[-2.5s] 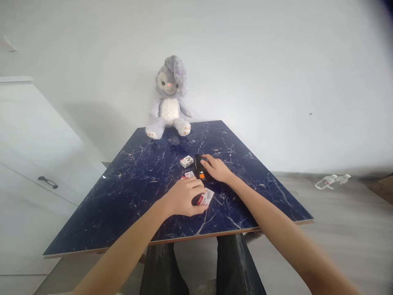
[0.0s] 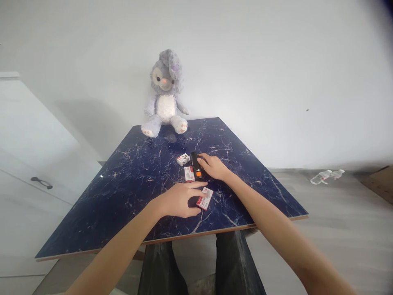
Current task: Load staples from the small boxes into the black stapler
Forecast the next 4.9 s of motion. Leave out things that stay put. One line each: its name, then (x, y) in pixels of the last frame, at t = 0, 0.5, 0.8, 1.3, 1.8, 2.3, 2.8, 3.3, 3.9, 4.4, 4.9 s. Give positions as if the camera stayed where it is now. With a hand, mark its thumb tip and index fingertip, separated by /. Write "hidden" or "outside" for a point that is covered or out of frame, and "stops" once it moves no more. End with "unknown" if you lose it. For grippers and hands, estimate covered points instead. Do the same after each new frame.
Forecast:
black stapler with orange tip: (196, 166) (197, 166) (196, 165) (196, 165) (197, 165) (201, 164) (229, 143) (233, 142) stops
red and white staple box: (205, 198) (185, 164) (189, 172) (190, 172) (190, 173) (194, 170) (223, 148) stops
red and white staple box: (189, 174) (189, 174) (189, 174) (189, 174) (189, 183) (195, 178) (224, 153) stops
small white box with black print: (183, 159) (183, 159) (183, 159) (187, 160) (187, 162) (191, 159) (221, 141) stops
left hand: (201, 210)/(209, 199) (185, 173)/(182, 165) (192, 181)/(191, 171) (180, 165)/(184, 160) (188, 179)/(188, 162) (194, 182)/(189, 159) (226, 155)/(221, 143) (180, 148)/(178, 146) (157, 157)/(152, 165) (167, 161)/(158, 168) (167, 161)/(157, 167)
right hand: (199, 159)/(197, 158) (200, 159)/(197, 159) (199, 159)/(197, 159) (200, 159)/(197, 160) (199, 159)/(197, 161) (203, 155)/(202, 160) (228, 146)/(228, 143) (243, 142)/(242, 141) (232, 144)/(237, 140) (224, 150)/(226, 143) (224, 153)/(227, 141)

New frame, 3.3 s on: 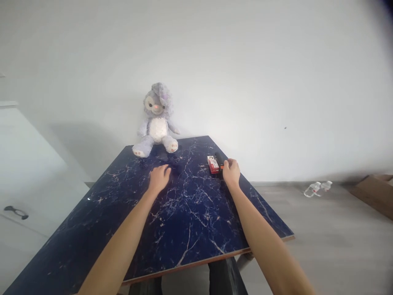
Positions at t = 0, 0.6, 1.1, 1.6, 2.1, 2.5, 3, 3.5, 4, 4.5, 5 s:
black stapler with orange tip: (220, 161) (219, 160) (219, 160) (218, 159) (218, 159) (219, 163) (218, 161) (215, 160) (164, 169) (123, 181) (123, 184)
red and white staple box: (214, 166) (214, 166) (213, 165) (214, 165) (214, 165) (214, 166) (213, 165) (212, 166) (159, 175) (117, 180) (116, 179)
red and white staple box: (214, 171) (214, 171) (215, 170) (214, 170) (214, 170) (215, 173) (214, 171) (212, 172) (159, 182) hidden hidden
small white box with black print: (211, 159) (211, 159) (211, 159) (211, 160) (211, 159) (211, 160) (210, 159) (208, 160) (158, 167) (123, 172) (126, 172)
left hand: (169, 169)/(168, 166) (146, 178)/(141, 187) (156, 183)/(146, 191) (156, 183)/(145, 190) (156, 183)/(145, 189) (150, 177)/(150, 180) (154, 181)/(156, 179) (148, 181)/(151, 178) (116, 184)/(118, 180) (108, 183)/(112, 183) (108, 186)/(113, 179)
right hand: (228, 161)/(228, 160) (218, 164)/(224, 159) (212, 170)/(214, 162) (212, 172)/(215, 160) (211, 170)/(214, 162) (223, 163)/(224, 161) (219, 164)/(224, 161) (218, 164)/(220, 161) (164, 173)/(167, 169) (132, 180)/(134, 168) (136, 181)/(134, 179)

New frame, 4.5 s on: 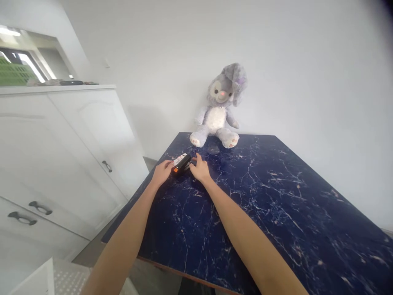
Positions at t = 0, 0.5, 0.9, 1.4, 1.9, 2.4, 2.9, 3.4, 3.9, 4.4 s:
black stapler with orange tip: (183, 164) (184, 167) (186, 167) (186, 168) (187, 168) (186, 168) (196, 169) stops
red and white staple box: (177, 161) (177, 161) (178, 161) (179, 159) (167, 157) (171, 155) (218, 185) (212, 182) stops
left hand: (171, 163)/(173, 163) (173, 166)/(175, 159) (174, 168)/(172, 158) (174, 163)/(174, 163) (163, 159)/(164, 155) (167, 158)/(167, 155) (208, 183)/(214, 181) (205, 179)/(208, 177) (207, 181)/(208, 179) (208, 182)/(209, 180)
right hand: (191, 165)/(194, 154) (195, 168)/(193, 165) (208, 162)/(205, 156) (200, 168)/(195, 165) (200, 167)/(198, 163) (210, 161)/(208, 159) (236, 181)/(231, 181) (232, 181)/(229, 182) (235, 179)/(233, 177) (229, 185)/(225, 184)

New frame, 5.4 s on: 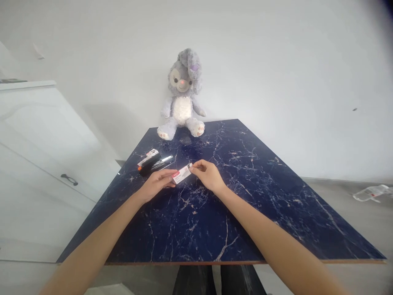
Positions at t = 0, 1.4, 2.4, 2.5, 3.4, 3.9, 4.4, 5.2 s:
red and white staple box: (182, 174) (182, 174) (166, 171) (149, 157) (145, 160) (146, 162) (145, 162) (144, 159)
left hand: (174, 178)/(178, 172) (176, 184)/(177, 165) (165, 170)/(168, 162) (144, 158)/(146, 152) (141, 161)/(144, 159) (151, 164)/(152, 162) (140, 163)/(139, 160) (155, 177)/(156, 159)
right hand: (191, 169)/(193, 170) (182, 182)/(183, 167) (179, 189)/(179, 168) (182, 185)/(181, 168) (185, 188)/(179, 180) (182, 182)/(182, 164) (172, 165)/(170, 152) (173, 165)/(168, 155)

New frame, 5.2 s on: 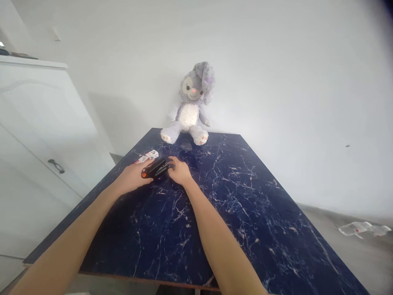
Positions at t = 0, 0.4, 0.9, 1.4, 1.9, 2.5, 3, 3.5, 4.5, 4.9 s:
red and white staple box: (144, 159) (145, 162) (142, 162) (142, 162) (142, 158) (135, 161) (132, 165) (134, 163) (147, 161) hidden
left hand: (152, 179)/(156, 161) (144, 163)/(141, 154) (117, 161)/(95, 155) unknown
right hand: (172, 170)/(168, 158) (173, 170)/(170, 156) (175, 169)/(171, 158) (174, 169)/(171, 158) (174, 169)/(171, 159) (173, 169)/(169, 162) (173, 169)/(169, 163) (173, 169)/(169, 163) (165, 176)/(167, 156) (167, 175)/(165, 160)

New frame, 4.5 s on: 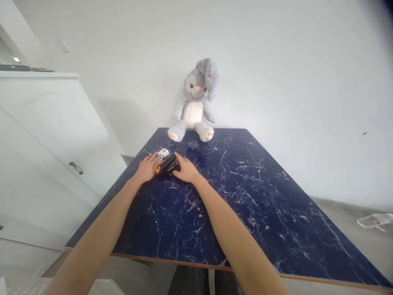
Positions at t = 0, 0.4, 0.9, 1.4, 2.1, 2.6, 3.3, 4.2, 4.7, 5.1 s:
black stapler with orange tip: (168, 166) (169, 168) (169, 167) (169, 168) (178, 162) (178, 162) (182, 173) (221, 186) (219, 184) (216, 182)
red and white staple box: (157, 159) hidden hidden hidden (153, 163) (154, 163) (169, 168) (189, 176) (195, 195) (197, 198)
red and white staple box: (161, 163) (161, 163) (161, 163) (161, 163) (161, 170) (161, 168) (174, 169) (220, 175) stops
small white box with black print: (163, 152) (164, 155) (158, 155) (156, 154) (154, 155) (153, 155) (175, 161) (220, 167) stops
left hand: (159, 163)/(161, 155) (160, 162)/(162, 153) (158, 161)/(159, 156) (159, 161)/(157, 154) (158, 166)/(154, 154) (160, 167)/(155, 155) (169, 169)/(173, 164) (189, 180)/(192, 167) (197, 184)/(198, 179) (202, 173)/(199, 179)
right hand: (175, 172)/(175, 153) (177, 171)/(174, 157) (182, 167)/(179, 167) (174, 172)/(178, 168) (180, 165)/(186, 164) (181, 168)/(183, 160) (191, 175)/(187, 166) (229, 194)/(230, 186) (224, 190)/(229, 185) (224, 190)/(224, 181)

